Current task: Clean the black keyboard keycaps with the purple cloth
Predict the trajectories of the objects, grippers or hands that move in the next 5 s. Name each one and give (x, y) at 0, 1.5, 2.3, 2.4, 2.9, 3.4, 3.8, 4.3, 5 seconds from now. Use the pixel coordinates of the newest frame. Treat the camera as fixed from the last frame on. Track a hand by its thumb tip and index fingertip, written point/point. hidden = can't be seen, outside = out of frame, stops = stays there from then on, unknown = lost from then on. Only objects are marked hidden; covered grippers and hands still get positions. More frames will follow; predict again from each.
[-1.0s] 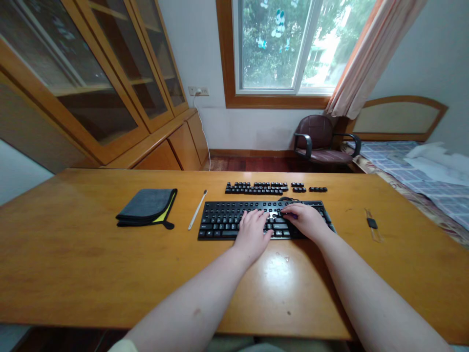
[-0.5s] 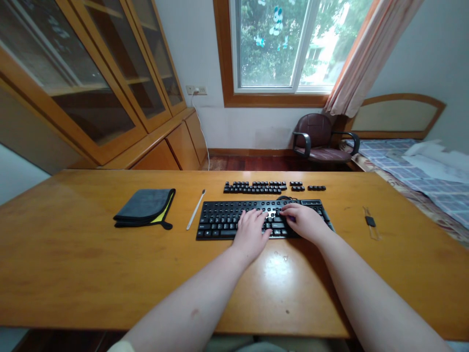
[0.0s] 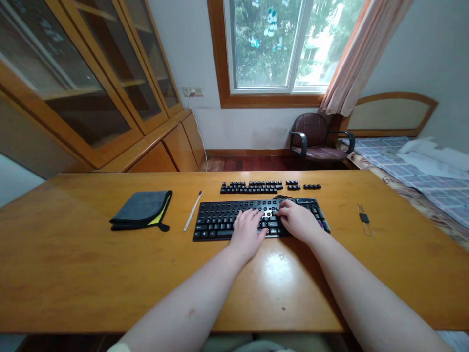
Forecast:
purple cloth: hidden hidden (286, 210) (286, 220) (286, 219) (284, 227) (280, 225) (278, 218) (274, 236)
black keycap: (276, 192) (276, 192) (270, 209) (269, 219) (266, 218) (271, 223) (271, 223) (264, 217) (269, 223)
left hand: (265, 229)/(265, 214) (272, 239)/(273, 218) (268, 225)/(268, 207) (270, 225)/(274, 211) (267, 224)/(269, 214) (273, 230)/(271, 221) (272, 229)/(271, 220) (266, 222)/(264, 214) (269, 227)/(268, 223)
right hand: (282, 215)/(277, 216) (277, 193)/(277, 191) (272, 209)/(275, 208) (271, 218)/(274, 217) (282, 223)/(275, 212) (285, 221)/(275, 218) (277, 217)/(279, 204) (281, 211)/(283, 212) (274, 226)/(269, 221)

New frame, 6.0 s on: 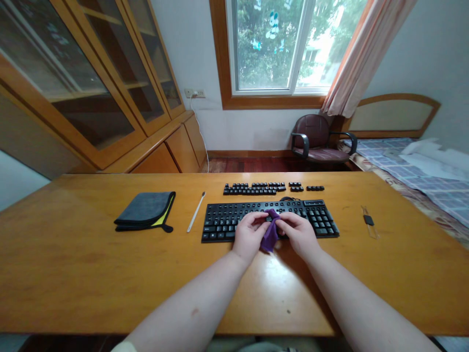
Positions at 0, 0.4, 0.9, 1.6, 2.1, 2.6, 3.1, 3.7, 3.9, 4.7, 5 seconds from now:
purple cloth: (270, 233) (272, 233) (271, 231) (273, 234) (277, 224) (271, 236) (273, 240) (287, 232) (289, 232) (284, 227) (290, 227)
left hand: (269, 223)/(267, 215) (271, 225)/(270, 217) (270, 224)/(270, 219) (272, 226)/(272, 216) (270, 224)/(266, 217) (269, 229)/(270, 226) (269, 230)/(272, 226) (265, 220)/(270, 210) (263, 219)/(269, 208) (269, 221)/(272, 215) (269, 222)/(272, 214)
right hand: (276, 221)/(274, 220) (276, 223)/(274, 220) (275, 226)/(272, 218) (277, 221)/(275, 222) (285, 214)/(280, 211) (271, 231)/(270, 220) (273, 221)/(274, 225) (284, 213)/(282, 218) (282, 217)/(280, 214) (274, 226)/(270, 218) (280, 225)/(277, 218)

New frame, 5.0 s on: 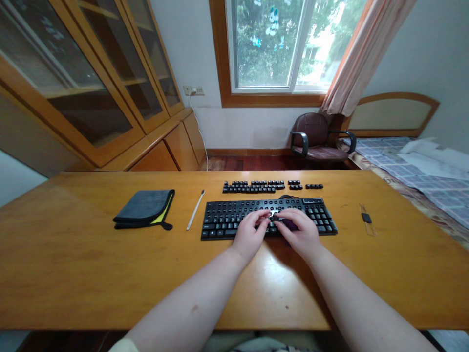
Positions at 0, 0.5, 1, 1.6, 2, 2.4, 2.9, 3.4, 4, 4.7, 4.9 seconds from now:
purple cloth: (289, 225) (287, 214) hidden hidden hidden hidden hidden (286, 218) (287, 237) (285, 228) (271, 226)
black keycap: (273, 191) (273, 191) (273, 191) (273, 191) (273, 191) (275, 190) (274, 192) (267, 213) (271, 220) (277, 226) (270, 220)
left hand: (268, 220)/(271, 212) (268, 228)/(268, 214) (268, 227)/(268, 214) (268, 228)/(268, 215) (269, 228)/(269, 215) (268, 228)/(268, 215) (269, 229)/(269, 216) (267, 221)/(269, 205) (272, 225)/(274, 220) (278, 234)/(280, 224) (272, 226)/(272, 218)
right hand: (279, 223)/(277, 216) (281, 211)/(277, 206) (279, 214)/(275, 213) (275, 217)/(275, 215) (275, 213)/(277, 217) (278, 189)/(276, 187) (275, 194)/(274, 193) (271, 214)/(271, 213) (273, 218)/(272, 221) (280, 215)/(280, 205) (277, 213)/(277, 207)

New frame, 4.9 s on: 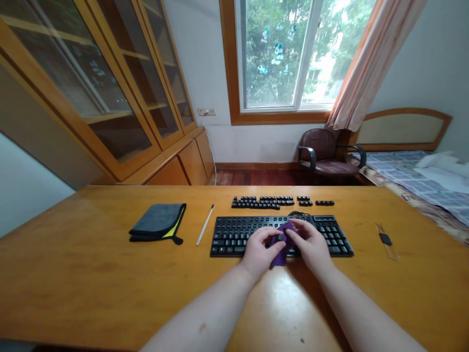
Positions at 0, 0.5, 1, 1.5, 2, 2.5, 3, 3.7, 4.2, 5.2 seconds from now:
purple cloth: (281, 244) (285, 242) (284, 248) (290, 248) (294, 244) (283, 248) (280, 250) (285, 244) (282, 241) (279, 248)
black keycap: (281, 238) (278, 236) (287, 244) (289, 247) (276, 232) (279, 237) (278, 239) (278, 235) (275, 231) (278, 236)
left hand: (283, 244)/(283, 235) (279, 241)/(280, 231) (288, 251)/(291, 238) (289, 254)/(293, 243) (277, 237)/(276, 226) (279, 242)/(278, 236) (280, 241)/(280, 238) (281, 240)/(277, 231) (276, 235)/(275, 227) (277, 237)/(279, 236)
right hand: (288, 231)/(288, 224) (293, 227)/(292, 227) (291, 228)/(287, 229) (288, 230)/(288, 234) (301, 223)/(299, 227) (285, 238)/(280, 230) (283, 242)/(282, 236) (289, 233)/(287, 230) (287, 234)/(286, 230) (282, 241)/(283, 238)

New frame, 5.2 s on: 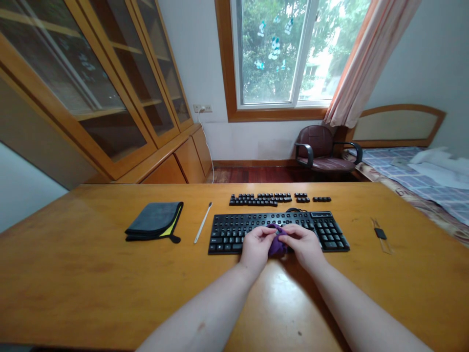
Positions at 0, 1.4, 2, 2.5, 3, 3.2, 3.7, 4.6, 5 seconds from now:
purple cloth: (277, 244) (279, 238) (278, 247) (282, 246) (296, 242) (293, 239) (294, 238) (301, 234) (291, 226)
black keycap: (276, 233) (274, 230) (274, 237) (276, 235) (270, 230) (271, 230) (278, 233) (286, 225) (280, 224)
left hand: (275, 233)/(277, 232) (275, 235)/(272, 228) (272, 240)/(279, 234) (276, 239)/(278, 231) (274, 234)/(266, 226) (275, 235)/(268, 225) (277, 240)/(277, 231) (276, 237)/(275, 222) (280, 245)/(275, 227)
right hand: (279, 237)/(281, 235) (288, 228)/(280, 223) (276, 238)/(278, 235) (284, 226)/(281, 232) (287, 233)/(288, 228) (279, 236)/(281, 231) (280, 234)/(281, 231) (290, 228)/(285, 221) (283, 225)/(278, 222)

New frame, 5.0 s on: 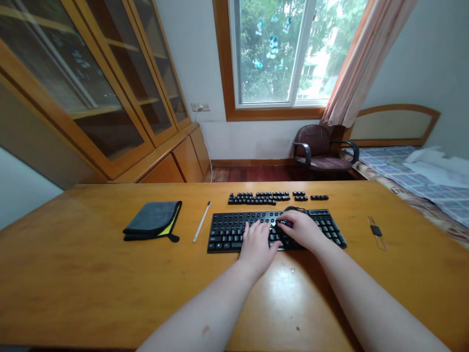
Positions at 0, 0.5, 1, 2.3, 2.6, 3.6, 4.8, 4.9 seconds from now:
right hand: (281, 223)/(277, 220) (280, 225)/(275, 225) (279, 226)/(276, 227) (282, 223)/(278, 222) (280, 224)/(275, 225) (290, 218)/(286, 215) (277, 201)/(277, 202) (278, 204)/(278, 203)

